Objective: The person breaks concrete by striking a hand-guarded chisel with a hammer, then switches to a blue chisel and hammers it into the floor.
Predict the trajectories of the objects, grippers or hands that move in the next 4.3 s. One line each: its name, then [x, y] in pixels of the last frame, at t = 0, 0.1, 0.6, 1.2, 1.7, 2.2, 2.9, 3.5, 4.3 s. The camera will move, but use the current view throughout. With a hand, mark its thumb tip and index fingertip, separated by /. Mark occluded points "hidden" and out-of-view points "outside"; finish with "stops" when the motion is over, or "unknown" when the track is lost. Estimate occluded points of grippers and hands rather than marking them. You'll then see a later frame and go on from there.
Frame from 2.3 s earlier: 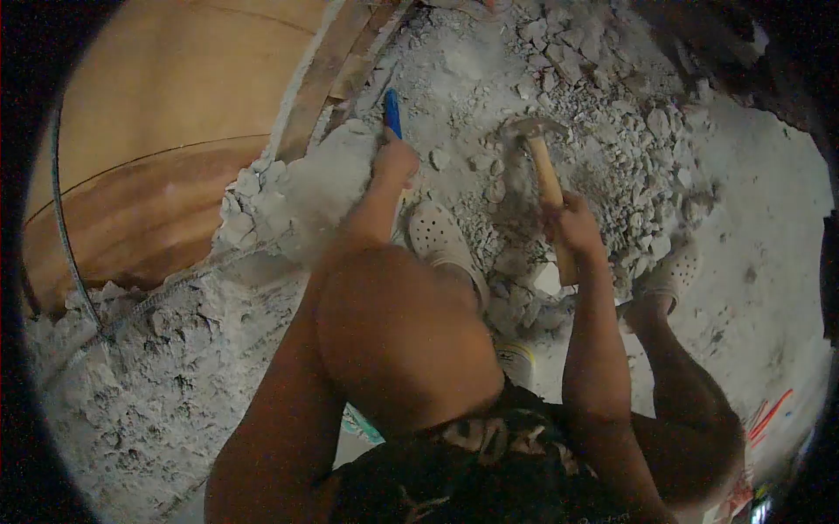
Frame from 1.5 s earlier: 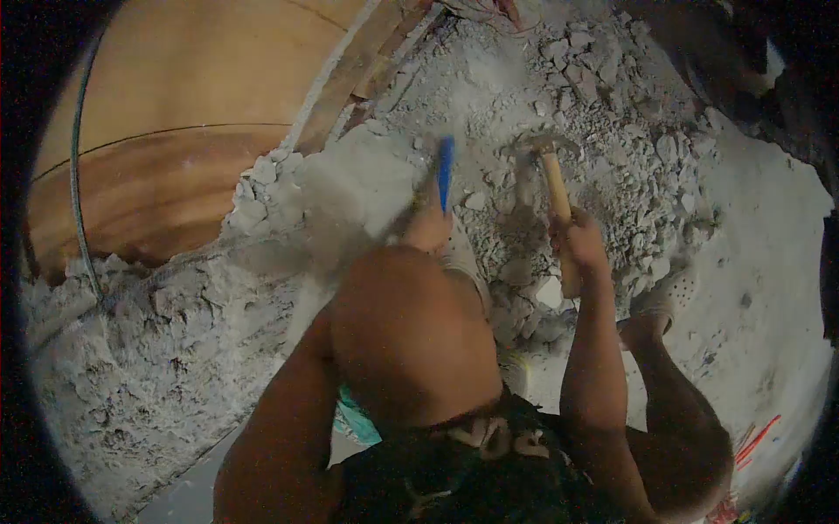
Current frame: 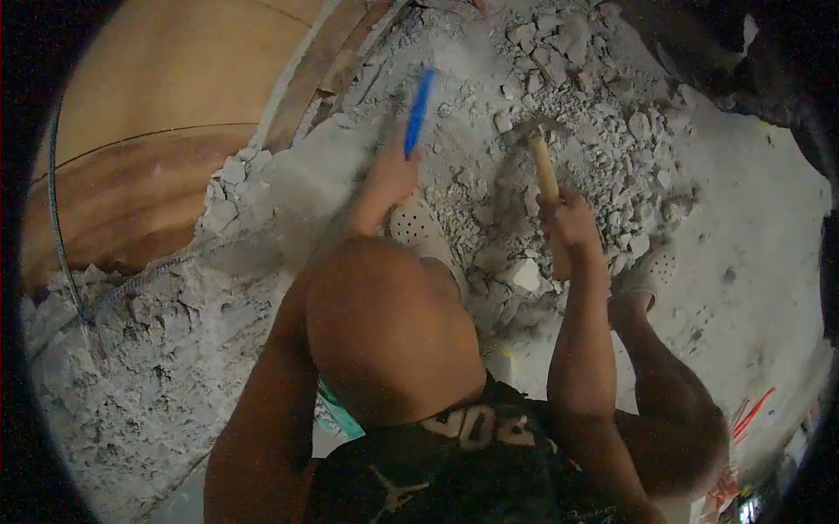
blue chisel: [416, 127] [406, 126] [411, 118] [399, 109] [411, 105] stops
wooden-handled claw hammer: [549, 187] [549, 190] [548, 170] [533, 172] [445, 193] [534, 143] [485, 152] [474, 160] [473, 164]
left hand: [429, 157]/[412, 130] [419, 145]/[400, 122] [400, 119]/[394, 125] [387, 105]/[369, 99] [404, 101]/[384, 92] [399, 100]/[392, 91] [395, 103]/[385, 97] stops
right hand: [541, 196]/[544, 196] [541, 195]/[544, 197] [538, 176]/[542, 177] [526, 163]/[524, 173] [440, 185]/[449, 188] [518, 134]/[513, 141] [476, 148]/[474, 158] [474, 150]/[471, 160] [472, 159]/[464, 172]

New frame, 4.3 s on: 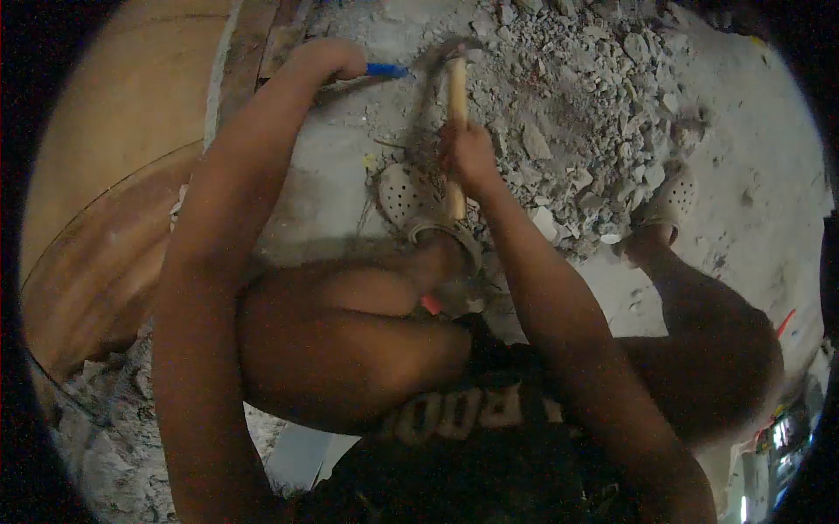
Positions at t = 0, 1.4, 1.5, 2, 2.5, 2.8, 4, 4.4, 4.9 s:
blue chisel: [374, 69] [376, 70] [378, 70] [376, 71] [354, 75] [336, 33] [374, 134] [366, 142] [365, 166]
wooden-handled claw hammer: [458, 115] [542, 85] [586, 82] [512, 95] [515, 98] [518, 107] [524, 113] [520, 115] [488, 104]
left hand: [347, 66]/[343, 68] [342, 66]/[341, 68] [335, 64]/[335, 66] [347, 65]/[340, 68] [346, 83]/[321, 83] [351, 60]/[329, 69] [378, 151]/[383, 165] [370, 145]/[384, 159] [371, 184]/[387, 195]
right hand: [456, 109]/[449, 125] [522, 74]/[506, 88] [567, 68]/[539, 71] [501, 82]/[483, 103] [511, 89]/[499, 110] [512, 96]/[507, 120] [511, 117]/[520, 132] [507, 114]/[514, 130] [478, 109]/[486, 122]

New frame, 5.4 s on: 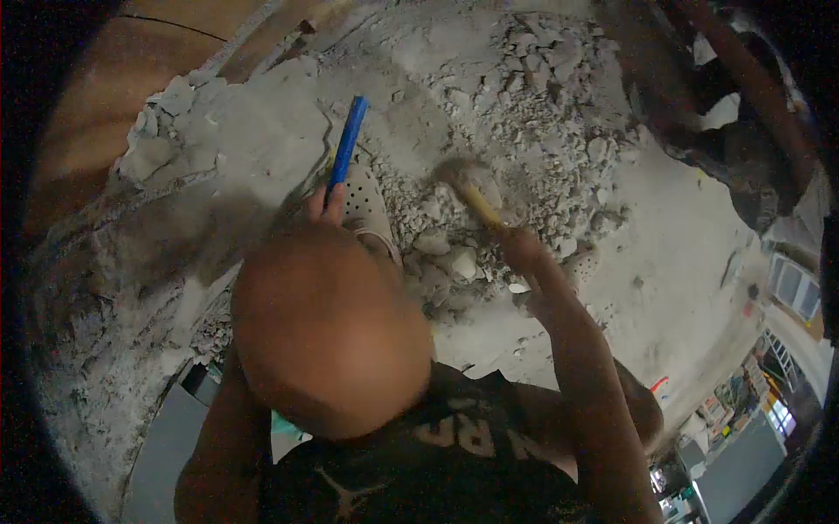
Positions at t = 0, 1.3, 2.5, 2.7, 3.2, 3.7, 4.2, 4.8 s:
blue chisel: [342, 161] [352, 139] [353, 120] [354, 123] [355, 122] [355, 116] stops
wooden-handled claw hammer: [494, 223] [484, 223] [421, 72] [406, 111] [411, 101] [401, 88] [404, 79] [397, 37]
left hand: [343, 196]/[342, 187] [357, 147]/[344, 152] [358, 137]/[340, 134] [358, 136]/[339, 133] [360, 138]/[338, 133] [358, 133]/[343, 136] stops
right hand: [502, 242]/[501, 233] [489, 237]/[485, 234] [404, 91]/[420, 80] [400, 117]/[418, 118] [407, 107]/[424, 104] [401, 97]/[418, 89] [404, 92]/[419, 83] [388, 64]/[413, 64]

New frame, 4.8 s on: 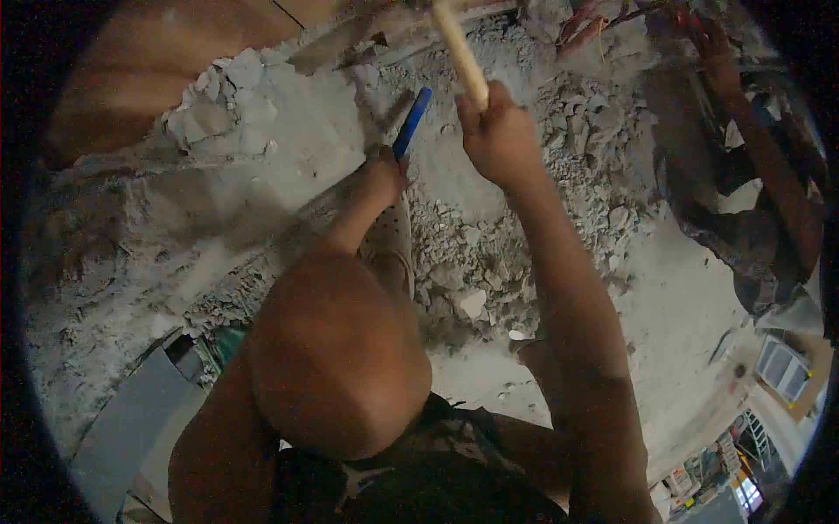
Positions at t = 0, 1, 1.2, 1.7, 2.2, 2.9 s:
blue chisel: [404, 138] [410, 135] [405, 166] [409, 144] [411, 166] [422, 203]
wooden-handled claw hammer: [472, 79] [485, 88] [506, 139] [509, 155] [486, 123] [512, 211]
left hand: [405, 154]/[388, 152] [416, 152]/[399, 161] [410, 172]/[392, 183] [413, 157]/[394, 155] [415, 175]/[397, 180] [421, 196]/[400, 201]
right hand: [458, 103]/[479, 109] [470, 108]/[488, 117] [492, 151]/[508, 164] [497, 167]/[505, 181] [476, 143]/[493, 151] [506, 211]/[509, 225]

